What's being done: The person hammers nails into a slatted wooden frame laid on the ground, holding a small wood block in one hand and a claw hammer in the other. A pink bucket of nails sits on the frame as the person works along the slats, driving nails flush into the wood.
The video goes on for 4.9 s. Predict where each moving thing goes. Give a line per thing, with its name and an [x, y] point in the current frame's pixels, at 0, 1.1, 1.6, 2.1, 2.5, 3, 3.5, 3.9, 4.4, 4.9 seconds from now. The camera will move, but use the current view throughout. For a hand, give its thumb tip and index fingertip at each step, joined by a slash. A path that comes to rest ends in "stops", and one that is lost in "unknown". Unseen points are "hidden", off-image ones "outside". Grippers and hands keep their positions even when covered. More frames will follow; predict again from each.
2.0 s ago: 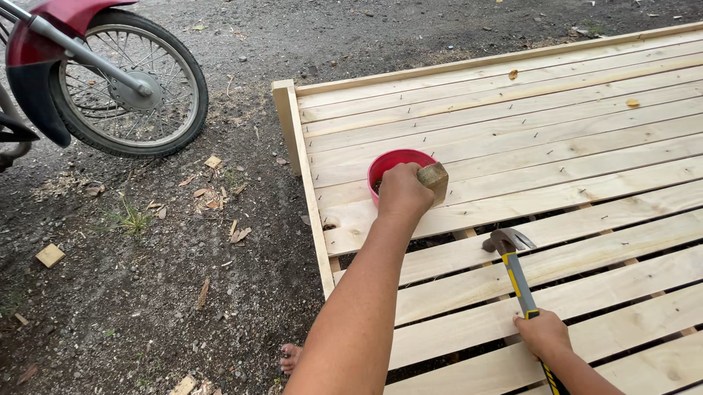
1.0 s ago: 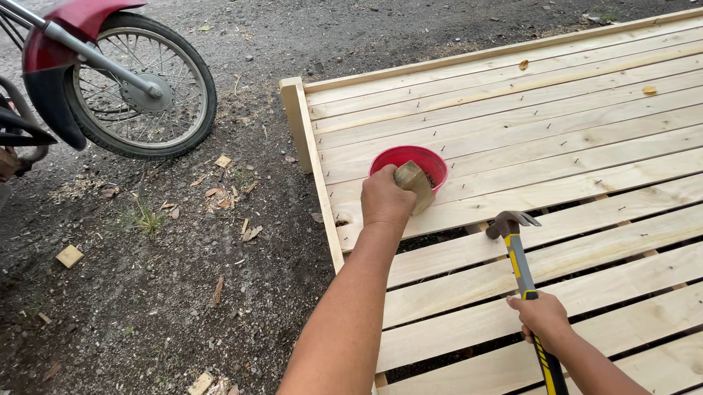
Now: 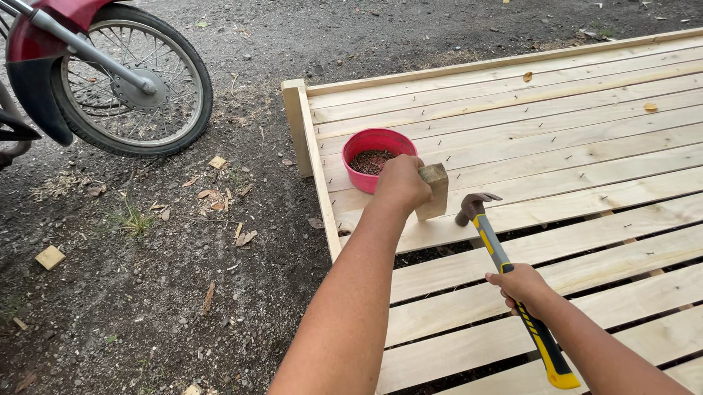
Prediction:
claw hammer with yellow and grey handle: [501, 261] [482, 181] [481, 197] [497, 202] [524, 214] [529, 208] [540, 205] [537, 203] [532, 227] [558, 191]
wedge-shaped wood block: [434, 191] [409, 178] [418, 186] [427, 189] [436, 188] [434, 191] [434, 194] [431, 195] stops
left hand: [426, 194]/[424, 172] [415, 161]/[399, 149] [426, 182]/[410, 166] [438, 184]/[423, 166] [447, 189]/[429, 170] [441, 194]/[427, 175] [440, 198]/[426, 181] [437, 201]/[424, 184] stops
right hand: [486, 275]/[500, 283] [465, 198]/[487, 216] [458, 214]/[479, 231] [478, 227]/[501, 243] [500, 236]/[529, 255] [505, 235]/[532, 255] [510, 228]/[523, 245] [512, 233]/[527, 248] [508, 245]/[527, 264] [523, 219]/[536, 237]

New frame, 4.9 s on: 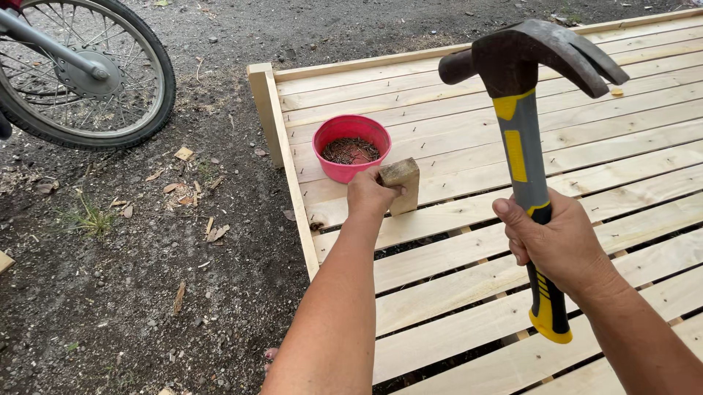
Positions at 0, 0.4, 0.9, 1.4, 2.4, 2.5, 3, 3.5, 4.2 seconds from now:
claw hammer with yellow and grey handle: [527, 176] [490, 199] [476, 223] [481, 224] [522, 187] [535, 173] [486, 240] [532, 272] [521, 276]
wedge-shaped wood block: [402, 184] [403, 185] [405, 191] [407, 193] [411, 191] [411, 190] [410, 192] [415, 188] [419, 200]
left hand: [407, 191]/[394, 172] [407, 189]/[392, 173] [408, 192]/[397, 167] [393, 204]/[393, 168] [400, 209]/[395, 170] [401, 209]/[395, 169] [404, 211]/[397, 176] [407, 214]/[399, 164] [403, 233]/[409, 186]
right hand: [494, 204]/[506, 222] [467, 219]/[492, 239] [459, 239]/[484, 256] [464, 249]/[486, 255] [501, 213]/[527, 231] [508, 200]/[525, 214] [468, 255]/[484, 266] [512, 281]/[520, 290] [504, 287]/[511, 299]

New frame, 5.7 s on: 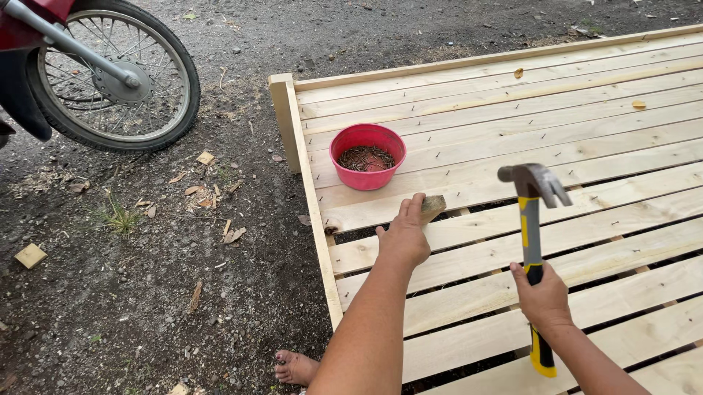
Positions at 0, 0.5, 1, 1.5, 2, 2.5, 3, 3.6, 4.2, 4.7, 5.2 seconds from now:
claw hammer with yellow and grey handle: [532, 255] [529, 249] [504, 276] [502, 272] [500, 270] [509, 273] [512, 287] [501, 312] [484, 319] outside outside
wedge-shaped wood block: [433, 207] [432, 207] [440, 231] [408, 215] [428, 230] [427, 231] [438, 243] hidden hidden [567, 247] [634, 269]
left hand: [412, 243]/[420, 192] [416, 243]/[421, 196] [427, 238]/[433, 224] [407, 227]/[404, 207] [435, 246]/[438, 239] [419, 250]/[436, 228] [424, 250]/[438, 238] [493, 228]/[486, 228] [498, 244]/[480, 237] [598, 228]/[591, 227] [641, 256]/[628, 244]
right hand: [509, 257]/[525, 264] [510, 253]/[522, 276] [491, 280]/[504, 305] [489, 273]/[500, 289] [490, 279]/[503, 288] [497, 281]/[511, 290] [504, 300]/[513, 312] [496, 321]/[507, 336] [465, 328]/[472, 346] [529, 388]/outside outside

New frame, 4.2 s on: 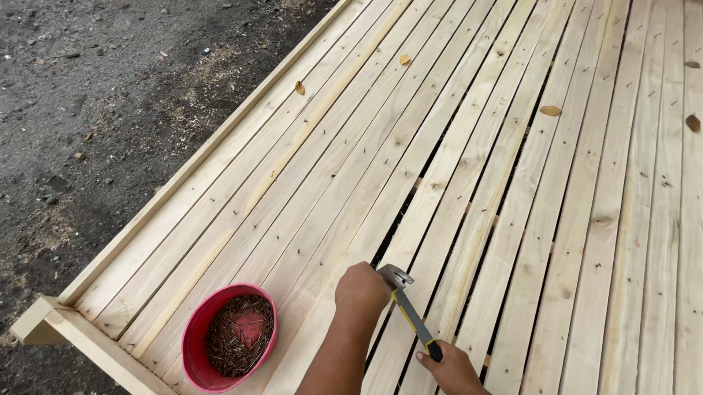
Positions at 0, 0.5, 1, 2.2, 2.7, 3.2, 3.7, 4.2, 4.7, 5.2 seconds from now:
claw hammer with yellow and grey handle: [420, 327] [496, 345] [518, 351] [532, 323] [608, 334] [544, 322] [541, 324] [541, 332] [528, 328] [507, 318]
wedge-shaped wood block: hidden [439, 262] [485, 243] [527, 247] [531, 252] [525, 249] [524, 248] [545, 233] [456, 221] [465, 227]
left hand: [392, 287]/[375, 287] [448, 234]/[441, 228] [484, 234]/[468, 220] [526, 258]/[520, 255] [535, 268]/[528, 257] [527, 261]/[522, 258] [530, 263]/[523, 255] [546, 246]/[539, 222] [447, 236]/[445, 210] [459, 240]/[455, 221]
right hand: [414, 351]/[427, 355] [479, 356]/[487, 381] [501, 356]/[510, 382] [522, 315]/[531, 329] [581, 312]/[587, 328] [526, 309]/[538, 326] [514, 317]/[530, 332] [514, 328]/[526, 341] [502, 333]/[511, 342] [484, 325]/[494, 339]

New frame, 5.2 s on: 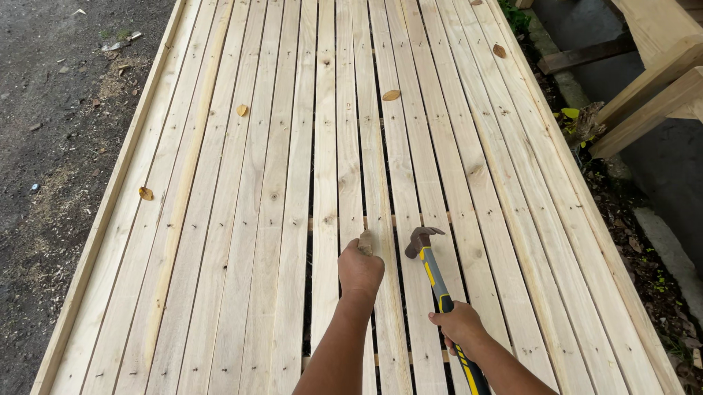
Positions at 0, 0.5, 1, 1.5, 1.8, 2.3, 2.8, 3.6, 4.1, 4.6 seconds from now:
claw hammer with yellow and grey handle: [443, 296] [429, 280] [427, 276] [443, 245] [436, 266] [437, 236] [431, 244] [422, 253] [410, 280] [408, 291]
wedge-shaped wood block: [366, 242] [358, 227] [358, 229] [362, 223] [364, 223] [365, 223] [366, 223] [364, 222] [372, 233] [370, 242]
left hand: [366, 258]/[356, 240] [369, 234]/[354, 224] [375, 232]/[361, 218] [377, 237]/[356, 217] [377, 236]/[359, 216] [377, 238]/[358, 217] [376, 236]/[359, 214] [373, 238]/[347, 212] [383, 242]/[369, 224] [383, 273]/[383, 250]
right hand: [429, 315]/[442, 321] [414, 297]/[431, 305] [418, 300]/[429, 297] [426, 269]/[443, 279] [423, 291]/[437, 295] [416, 256]/[426, 265] [410, 256]/[418, 266] [414, 269]/[423, 274] [402, 298]/[412, 301] [400, 315]/[408, 320]

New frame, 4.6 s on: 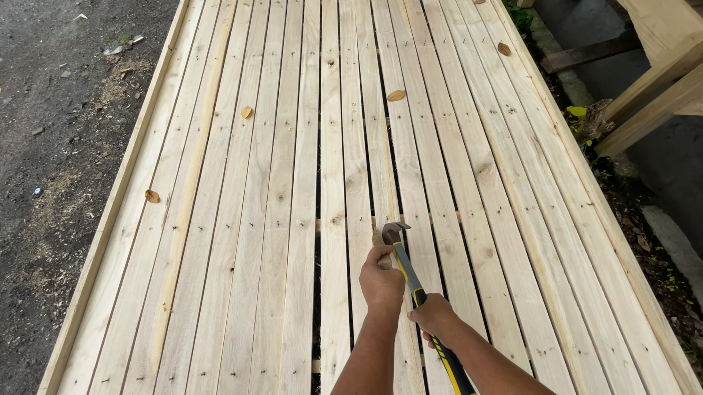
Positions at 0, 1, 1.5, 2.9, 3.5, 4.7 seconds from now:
claw hammer with yellow and grey handle: [417, 291] [422, 300] [419, 300] [424, 309] [404, 278] [409, 264]
wedge-shaped wood block: [379, 241] [394, 253] [398, 300] [339, 289] [331, 232] [344, 228]
left hand: [392, 273]/[393, 249] [386, 219]/[396, 237] [404, 278]/[395, 274] [344, 268]/[350, 283] [342, 239]/[324, 233] [353, 239]/[343, 224]
right hand: [409, 315]/[417, 320] [413, 320]/[423, 324] [411, 317]/[414, 328] [415, 334]/[427, 336] [390, 297]/[405, 303] [402, 287]/[416, 287]

